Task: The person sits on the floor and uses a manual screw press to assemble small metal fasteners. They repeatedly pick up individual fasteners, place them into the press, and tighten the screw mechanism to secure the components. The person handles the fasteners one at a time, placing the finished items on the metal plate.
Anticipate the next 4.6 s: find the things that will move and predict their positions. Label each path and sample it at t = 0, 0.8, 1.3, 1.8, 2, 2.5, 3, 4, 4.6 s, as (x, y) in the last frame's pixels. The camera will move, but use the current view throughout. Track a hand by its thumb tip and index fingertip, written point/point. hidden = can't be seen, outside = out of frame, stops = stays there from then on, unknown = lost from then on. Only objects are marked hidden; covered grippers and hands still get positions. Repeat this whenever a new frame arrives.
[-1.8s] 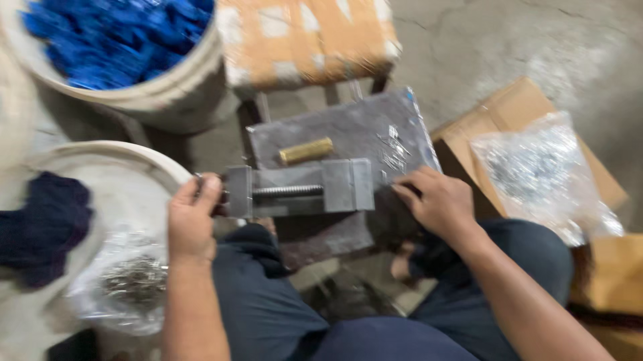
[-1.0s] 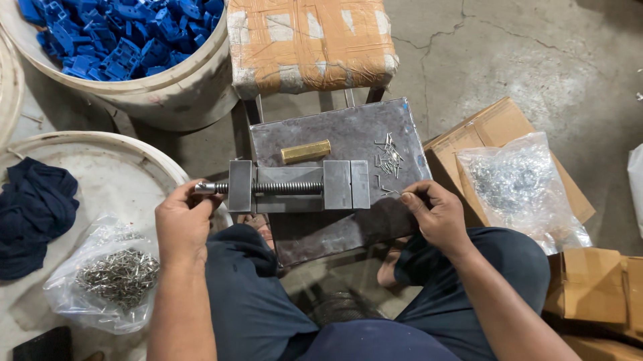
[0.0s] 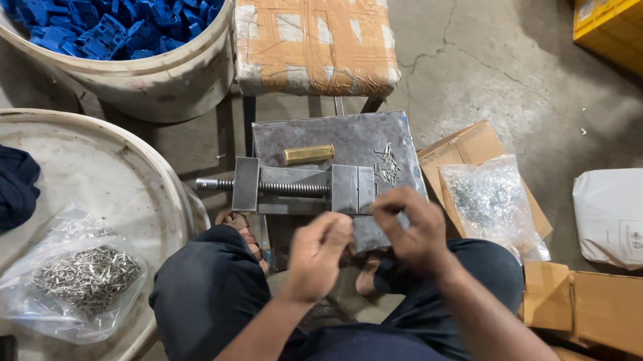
steel screw vise: (295, 189) (291, 189) (277, 190) (300, 188) stops
bent metal pin: (372, 208) (363, 181) (363, 181) (363, 181) (363, 181) (363, 181) hidden hidden hidden
bent metal pin: (383, 194) (383, 194) (380, 196) (377, 228) (366, 229) (383, 195) (366, 182) (355, 182) (355, 182)
bent metal pin: hidden hidden hidden (390, 191) (390, 191) hidden hidden (387, 192) (362, 233)
left hand: (343, 222)/(349, 236) (203, 182)/(195, 180) (189, 175)/(188, 175) (348, 236)/(342, 219) (365, 233)/(365, 235) (351, 234)/(354, 232) (354, 232)/(350, 231) (356, 239)/(349, 235) (374, 247)/(362, 245)
right hand: (376, 210)/(379, 205) (391, 191)/(388, 178) (382, 209)/(383, 198) (394, 225)/(389, 231) (377, 228)/(372, 233) (385, 198)/(387, 193) (374, 183)/(376, 177) (388, 196)/(387, 187) (370, 233)/(365, 227)

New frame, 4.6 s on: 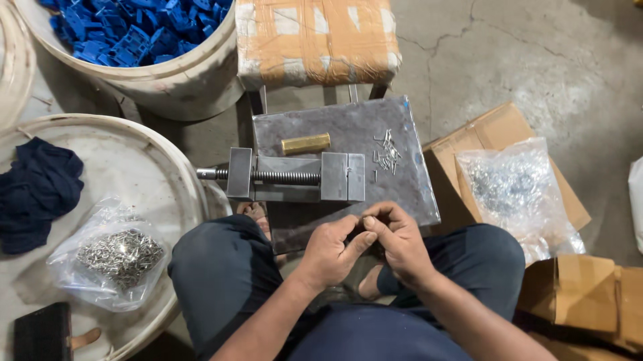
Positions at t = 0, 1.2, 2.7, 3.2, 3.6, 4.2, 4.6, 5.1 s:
bent metal pin: (362, 222) (358, 174) (360, 174) hidden hidden hidden hidden hidden
bent metal pin: (375, 175) hidden (390, 189) (387, 200) (366, 225) (366, 172) (359, 172) hidden
left hand: (371, 235)/(361, 234) (361, 232)/(357, 227) (359, 230)/(354, 225) (368, 236)/(359, 229) (359, 233)/(359, 231) (360, 226)/(359, 220) (358, 227)/(356, 218) (353, 226)/(347, 216)
right hand: (370, 223)/(367, 217) (366, 177)/(366, 170) (394, 194)/(394, 183) (386, 203)/(390, 199) (372, 227)/(372, 219) (367, 172)/(367, 166) (392, 150)/(393, 124) (378, 217)/(378, 175)

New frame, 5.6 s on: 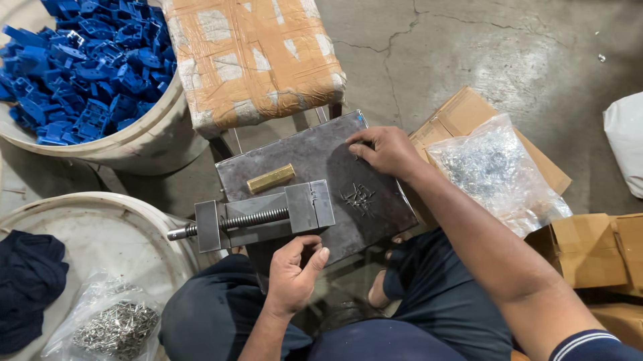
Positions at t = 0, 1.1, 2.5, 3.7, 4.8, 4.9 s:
bent metal pin: (349, 143) (336, 244) (326, 190) hidden hidden hidden
bent metal pin: hidden hidden (366, 155) (329, 188) (323, 181) (328, 187)
left hand: (326, 251)/(323, 242) (338, 247)/(339, 248) (340, 246)/(336, 236) stops
right hand: (352, 150)/(350, 140) (346, 244)/(346, 242) (366, 159)/(369, 153) (334, 189)/(336, 183) (332, 187)/(327, 177) (352, 179)/(347, 169)

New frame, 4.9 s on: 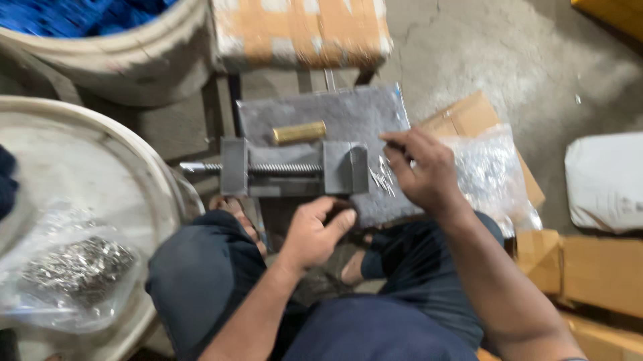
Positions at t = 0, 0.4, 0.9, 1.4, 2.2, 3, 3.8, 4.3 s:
bent metal pin: hidden (392, 182) (386, 177) (384, 176) (357, 209) (351, 208) (357, 201) (354, 205)
right hand: (385, 150)/(382, 139) (398, 188)/(395, 177) (391, 185)/(390, 176) (388, 180)/(391, 175) (362, 205)/(361, 202) (359, 208)/(357, 207) (365, 201)/(360, 199) (364, 205)/(361, 201)

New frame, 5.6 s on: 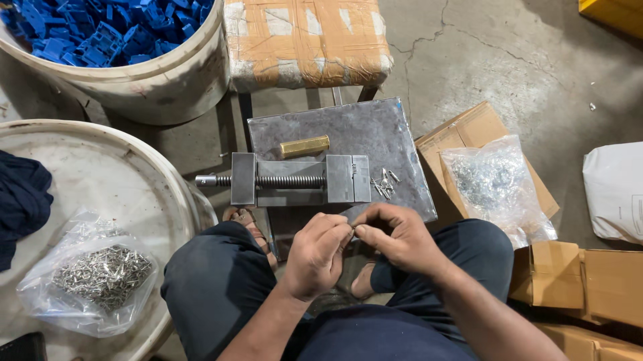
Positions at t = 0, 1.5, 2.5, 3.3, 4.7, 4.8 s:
bent metal pin: (353, 230) (347, 227) (352, 174) (344, 174) hidden hidden
bent metal pin: hidden hidden hidden (372, 187) (369, 206) (369, 209)
right hand: (359, 230)/(356, 228) (362, 236)/(353, 222) (357, 180)/(357, 172) (371, 192)/(373, 183) (378, 212)/(379, 204) (370, 222)/(372, 215)

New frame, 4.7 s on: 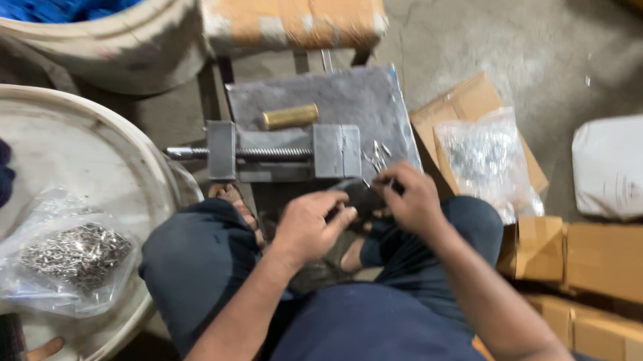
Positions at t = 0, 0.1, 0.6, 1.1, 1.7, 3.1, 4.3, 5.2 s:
bent metal pin: (367, 183) (367, 186) (360, 188) (352, 150) (347, 147) hidden hidden hidden
bent metal pin: hidden hidden hidden hidden (377, 168) (354, 199) (349, 151) (349, 153)
left hand: (354, 214)/(347, 198) (355, 213)/(350, 201) (348, 204)/(351, 203) (353, 208)/(350, 197) (351, 204)/(347, 191) (351, 206)/(351, 211) (348, 204)/(350, 207) (350, 205)/(356, 202)
right hand: (377, 189)/(378, 181) (368, 200)/(371, 193) (364, 193)/(365, 186) (357, 154)/(357, 146) (384, 175)/(380, 165) (363, 199)/(356, 191) (357, 152)/(358, 147) (357, 154)/(359, 148)

